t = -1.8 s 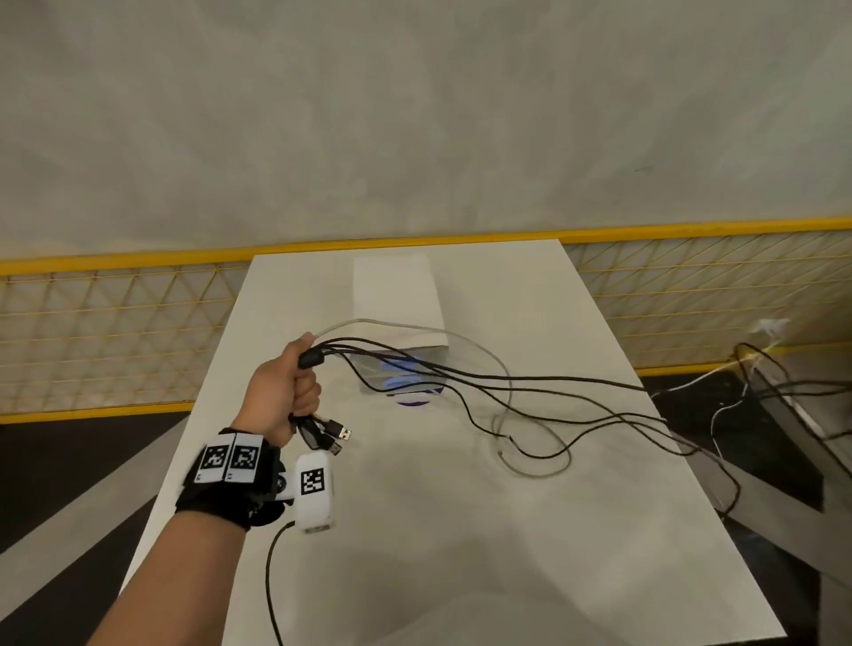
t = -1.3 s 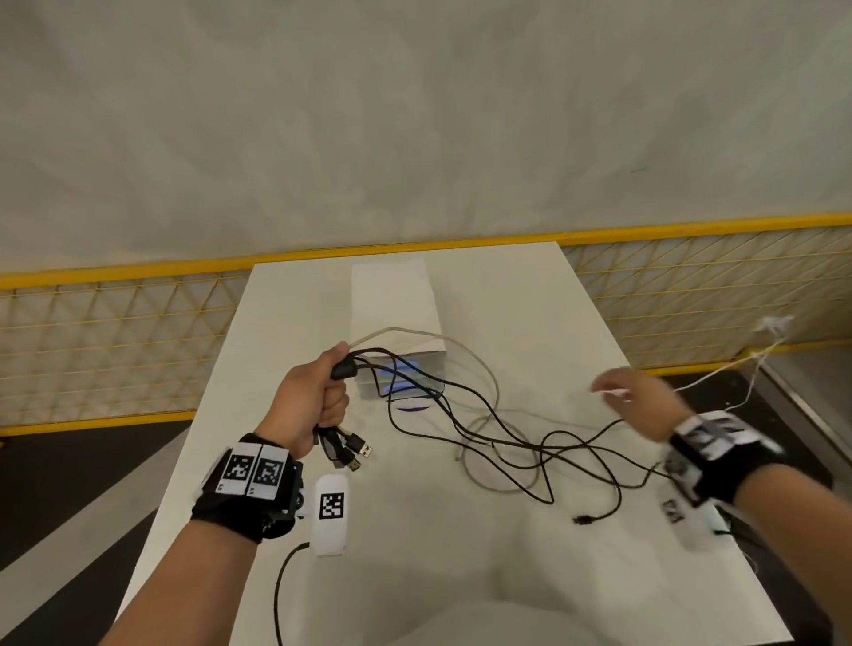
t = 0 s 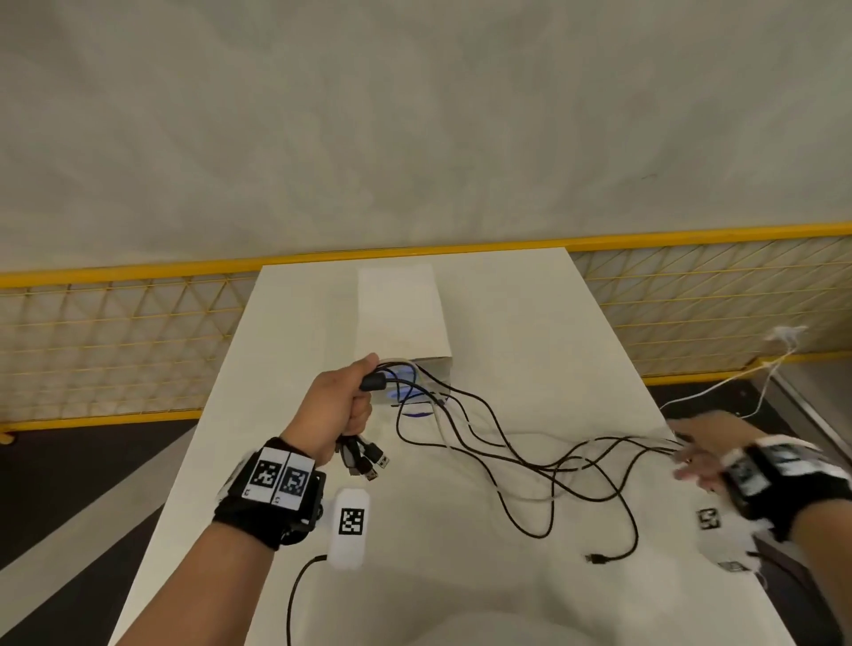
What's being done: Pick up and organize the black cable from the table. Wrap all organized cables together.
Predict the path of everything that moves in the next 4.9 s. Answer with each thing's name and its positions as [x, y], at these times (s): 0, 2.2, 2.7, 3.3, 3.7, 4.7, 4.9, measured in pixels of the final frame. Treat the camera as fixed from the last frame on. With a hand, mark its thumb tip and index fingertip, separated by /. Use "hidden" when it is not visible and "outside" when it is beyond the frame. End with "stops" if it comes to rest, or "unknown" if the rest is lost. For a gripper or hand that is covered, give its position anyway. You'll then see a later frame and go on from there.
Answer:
bundle of black and white cables: [506, 453] hidden hidden hidden hidden [541, 377] [540, 413]

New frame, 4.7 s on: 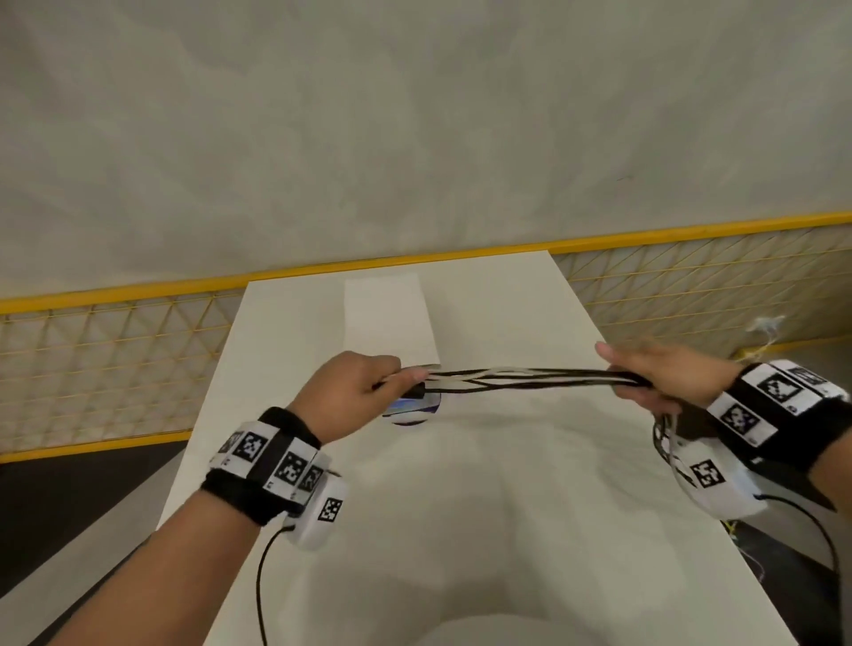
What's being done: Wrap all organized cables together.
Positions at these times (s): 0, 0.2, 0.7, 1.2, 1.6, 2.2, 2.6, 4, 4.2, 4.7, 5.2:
bundle of black and white cables: [526, 380] [527, 415] [525, 402] [463, 371] [423, 387] [426, 379] [427, 365] [444, 387] [446, 395] [447, 382] [418, 353]
left hand: [420, 373]/[384, 399] [442, 412]/[400, 428] [453, 363]/[410, 400] [427, 403]/[383, 442] [397, 346]/[379, 387] [397, 332]/[381, 377] [414, 339]/[418, 346] [473, 396]/[466, 412] [462, 393]/[476, 391] [458, 361]/[478, 375] [432, 331]/[438, 366]
right hand: [586, 352]/[644, 394] [604, 398]/[675, 401] [554, 393]/[549, 350] [494, 370]/[514, 375] [395, 463]/[424, 460] [395, 464]/[401, 463] [414, 426]/[433, 430] [422, 316]/[399, 309] [419, 313]/[399, 311] [405, 317]/[416, 309] [419, 353]/[422, 308]

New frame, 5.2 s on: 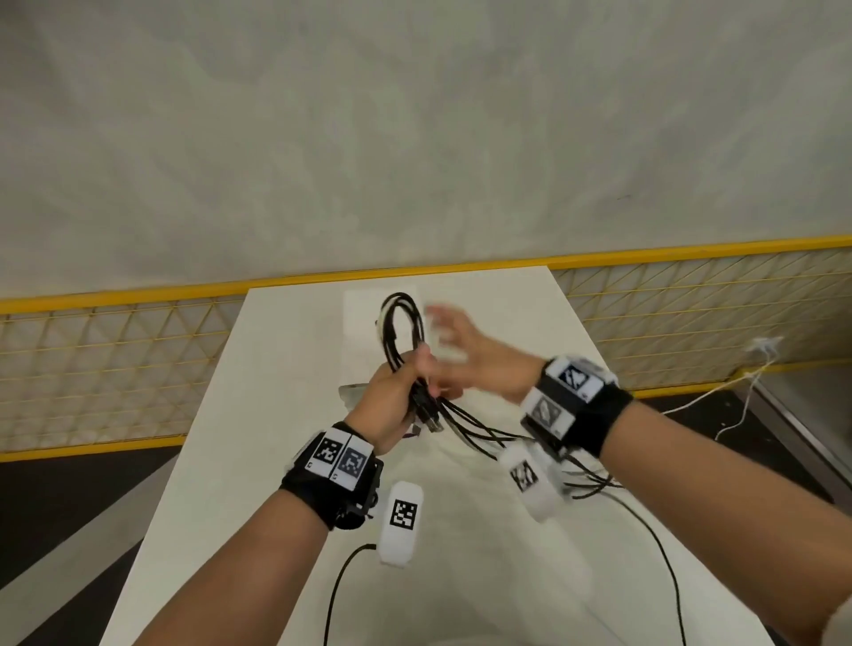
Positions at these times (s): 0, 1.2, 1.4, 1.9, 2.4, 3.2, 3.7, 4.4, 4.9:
bundle of black and white cables: [413, 366] [420, 396] [427, 408] [425, 407] [424, 411] [432, 399] [434, 392] [412, 368] [360, 351]
left hand: [428, 344]/[432, 379] [392, 351]/[441, 415] [455, 403]/[443, 426] [443, 390]/[438, 432] [446, 415]/[430, 438] [474, 426]/[464, 405] [477, 409]/[479, 393] [447, 358]/[457, 366] [381, 331]/[387, 339]
right hand: [414, 366]/[419, 321] [415, 356]/[416, 340] [416, 364]/[438, 369] [449, 353]/[434, 359] [461, 353]/[446, 371] [417, 373]/[413, 323] [423, 318]/[418, 329] [431, 325]/[418, 371] [547, 497]/[564, 483]

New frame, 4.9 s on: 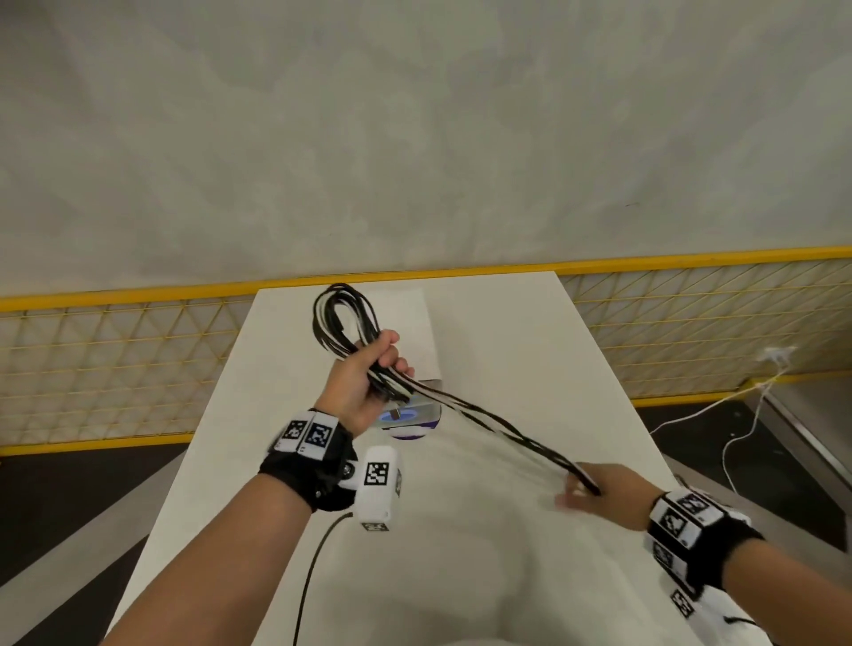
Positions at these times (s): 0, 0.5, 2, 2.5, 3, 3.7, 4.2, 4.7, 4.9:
bundle of black and white cables: [366, 353] [369, 348] [417, 426] [451, 413] [434, 412] [362, 358] [349, 368] [441, 428] [441, 427]
left hand: [387, 333]/[393, 341] [374, 316]/[384, 344] [461, 407]/[446, 433] [386, 365]/[413, 373] [468, 395]/[468, 391] [376, 336]/[377, 344] [364, 348]/[365, 360] [486, 419]/[472, 428] [481, 421]/[470, 429]
right hand: [550, 502]/[568, 489] [455, 441]/[461, 456] [409, 371]/[409, 371] [421, 347]/[425, 354] [382, 316]/[393, 325] [434, 427]/[441, 443] [428, 447]/[454, 453] [417, 336]/[453, 357] [421, 381]/[435, 379]

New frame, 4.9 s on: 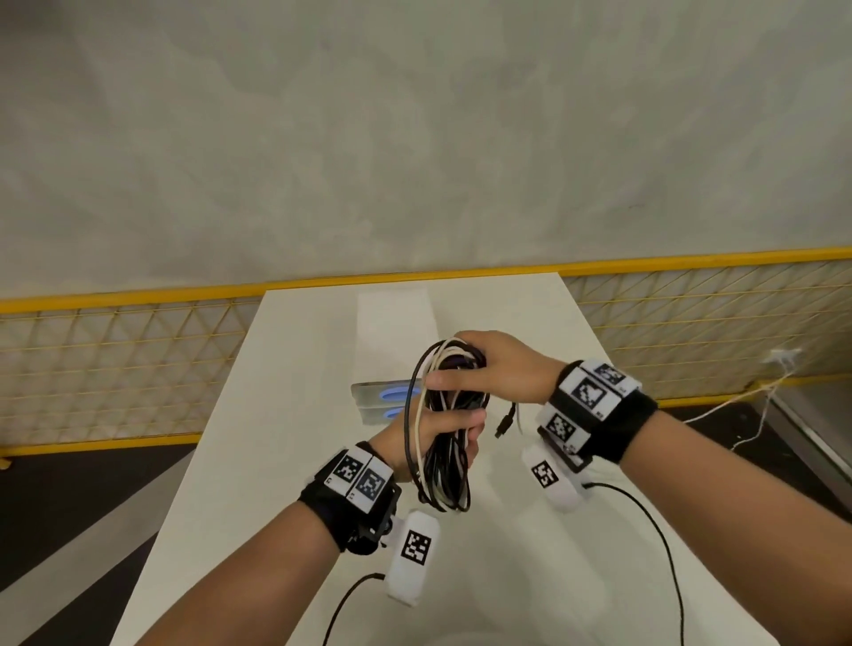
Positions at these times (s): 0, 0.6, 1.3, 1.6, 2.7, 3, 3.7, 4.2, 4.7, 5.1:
bundle of black and white cables: [446, 420] [439, 404] [413, 372] [388, 360] [388, 361] [374, 364] [422, 387] [412, 387] [422, 375] [429, 371]
left hand: [486, 414]/[475, 422] [417, 367]/[423, 353] [444, 378]/[445, 377] [407, 340]/[406, 351] [409, 346]/[412, 352] [391, 348]/[393, 361] unknown
right hand: [427, 375]/[441, 374] [427, 355]/[440, 355] [435, 362]/[426, 400] [480, 461]/[464, 468] [448, 440]/[424, 418] [462, 466]/[433, 450] [428, 395]/[421, 379] [418, 412]/[412, 414] [434, 416]/[426, 386] [420, 428]/[454, 346]

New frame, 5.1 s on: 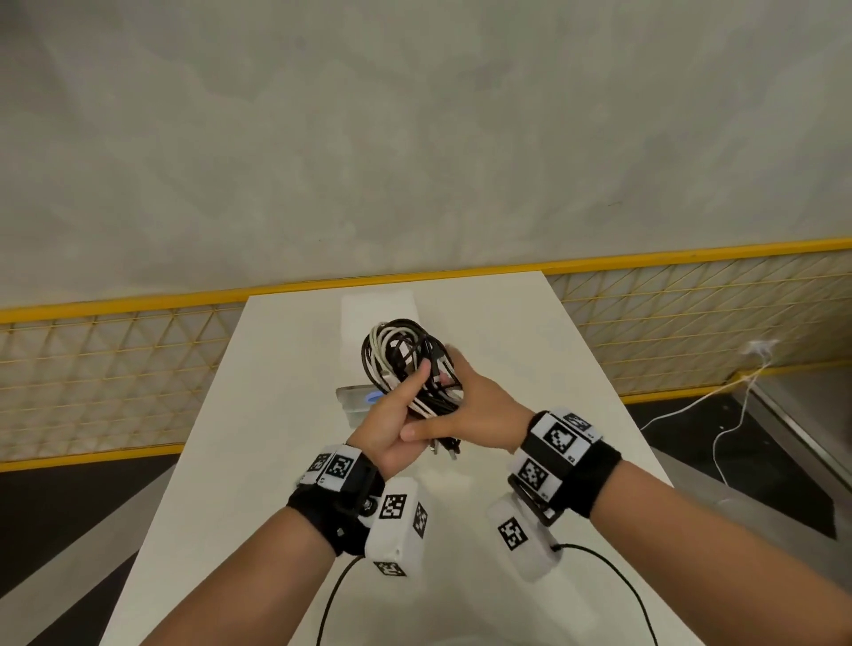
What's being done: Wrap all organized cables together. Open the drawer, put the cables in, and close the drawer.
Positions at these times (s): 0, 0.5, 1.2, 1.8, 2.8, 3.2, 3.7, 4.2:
bundle of black and white cables: [413, 373] [411, 392] [430, 422] [419, 424] [436, 372] [430, 359] [435, 370] [451, 393]
clear plastic drawer with blue handle: [361, 418] [361, 418] [361, 418] [361, 418] [361, 418] [382, 403] [385, 426] [387, 457]
left hand: [430, 366]/[456, 366] [425, 375]/[462, 392] [429, 376]/[407, 330] [401, 345]/[407, 368] [385, 417]/[394, 415] [390, 415]/[393, 413] [391, 441]/[398, 444] [394, 485]/[401, 488]
right hand: [404, 431]/[437, 347] [419, 459]/[427, 413] [420, 476]/[420, 460] [412, 477]/[414, 454] [436, 415]/[444, 402] [421, 398]/[422, 391] [424, 405]/[431, 399] [439, 428]/[446, 422]

